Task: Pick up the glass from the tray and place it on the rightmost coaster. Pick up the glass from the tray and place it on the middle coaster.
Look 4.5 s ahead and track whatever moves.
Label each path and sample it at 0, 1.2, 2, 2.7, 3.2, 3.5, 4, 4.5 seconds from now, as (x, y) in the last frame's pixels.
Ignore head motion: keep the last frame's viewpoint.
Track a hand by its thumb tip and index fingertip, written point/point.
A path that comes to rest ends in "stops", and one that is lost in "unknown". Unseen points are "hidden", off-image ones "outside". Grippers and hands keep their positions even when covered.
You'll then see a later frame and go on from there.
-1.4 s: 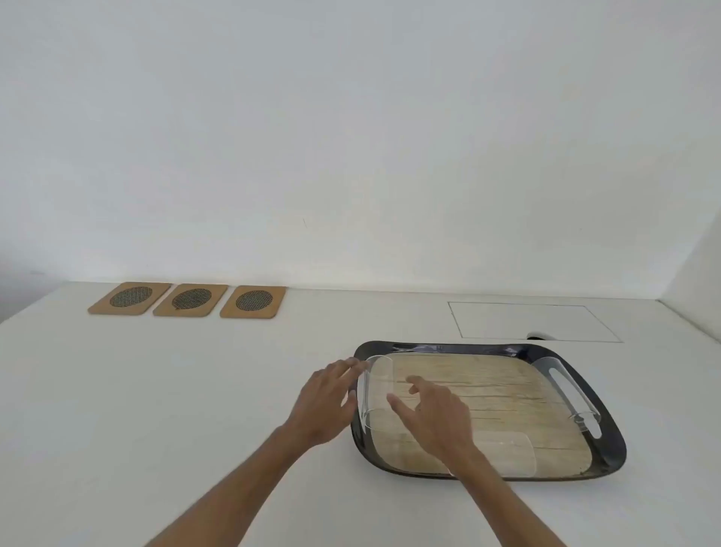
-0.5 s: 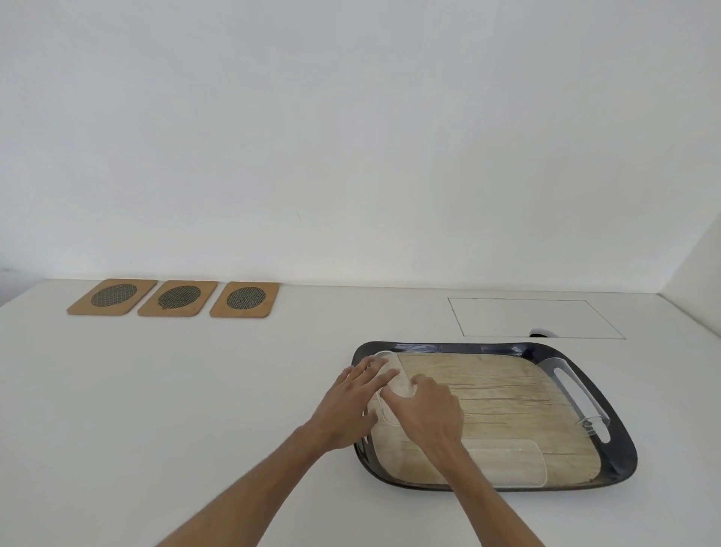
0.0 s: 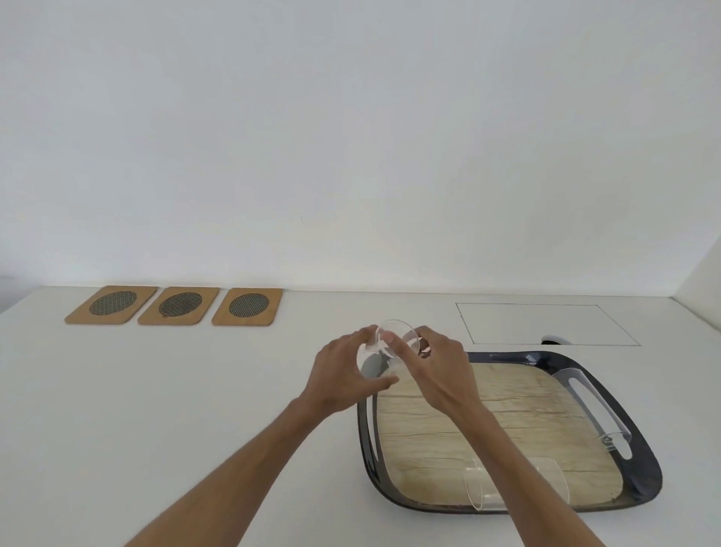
clear drinking glass: (389, 347) (267, 295) (246, 283) stops
left hand: (398, 376)/(381, 330) (257, 360)/(241, 333) (240, 361)/(229, 335) (241, 361)/(230, 335) (248, 388)/(238, 379) (306, 418)/(296, 406) (474, 482)/(437, 420) (520, 505)/(485, 445)
right hand: (386, 333)/(401, 345) (251, 310)/(274, 294) (230, 294)/(252, 280) (230, 295)/(261, 279) (291, 327)/(298, 323) (370, 373)/(376, 363) (488, 472)/(484, 434) (534, 506)/(510, 453)

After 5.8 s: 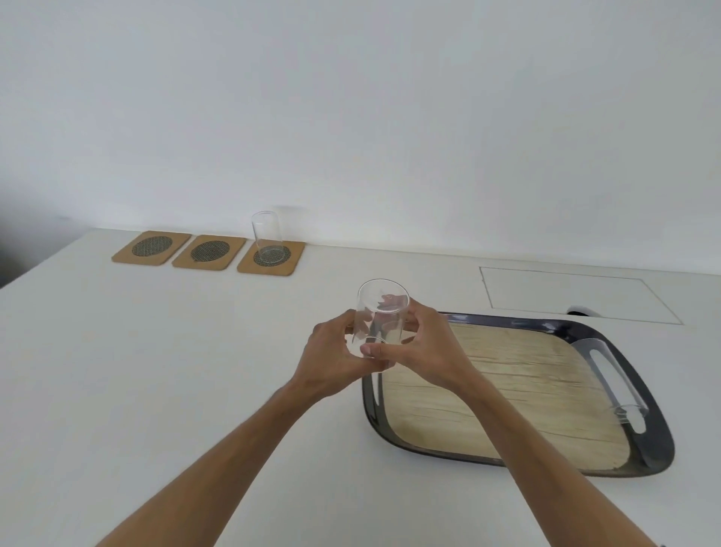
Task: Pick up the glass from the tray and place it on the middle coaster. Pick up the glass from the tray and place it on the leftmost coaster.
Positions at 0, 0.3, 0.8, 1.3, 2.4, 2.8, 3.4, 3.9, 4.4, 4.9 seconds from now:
clear drinking glass: (381, 318) (314, 304) (236, 264) (219, 248) (208, 232) stops
left hand: (393, 360)/(377, 329) (316, 357)/(301, 312) (191, 335)/(188, 312) (177, 316)/(177, 293) (177, 302)/(174, 281) (176, 301)/(174, 279) (176, 302)/(175, 280) (172, 307)/(167, 294) (257, 344)/(254, 339) (421, 380)/(419, 370)
right hand: (362, 352)/(375, 306) (293, 328)/(318, 290) (221, 286)/(247, 259) (206, 265)/(227, 244) (194, 242)/(216, 228) (189, 241)/(211, 226) (196, 242)/(217, 230) (232, 263)/(238, 261) (375, 325)/(377, 320) (569, 377)/(579, 365)

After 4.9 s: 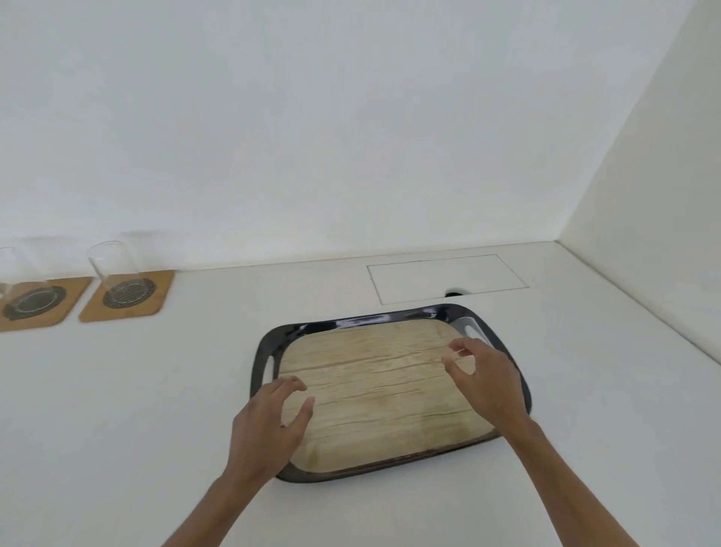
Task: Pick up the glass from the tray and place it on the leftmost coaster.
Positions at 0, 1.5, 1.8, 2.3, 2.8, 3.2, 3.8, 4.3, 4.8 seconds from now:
clear drinking glass: (471, 336) (488, 319) (461, 307) (351, 305) (141, 322) outside outside outside outside
left hand: (314, 401)/(311, 392) (489, 346)/(467, 310) (480, 337)/(450, 324) (369, 348)/(345, 311) (144, 368)/(132, 325) outside outside outside outside
right hand: (448, 359)/(455, 346) (469, 338)/(511, 295) (446, 330)/(466, 291) (327, 333)/(352, 287) (76, 363)/(125, 308) outside outside outside outside

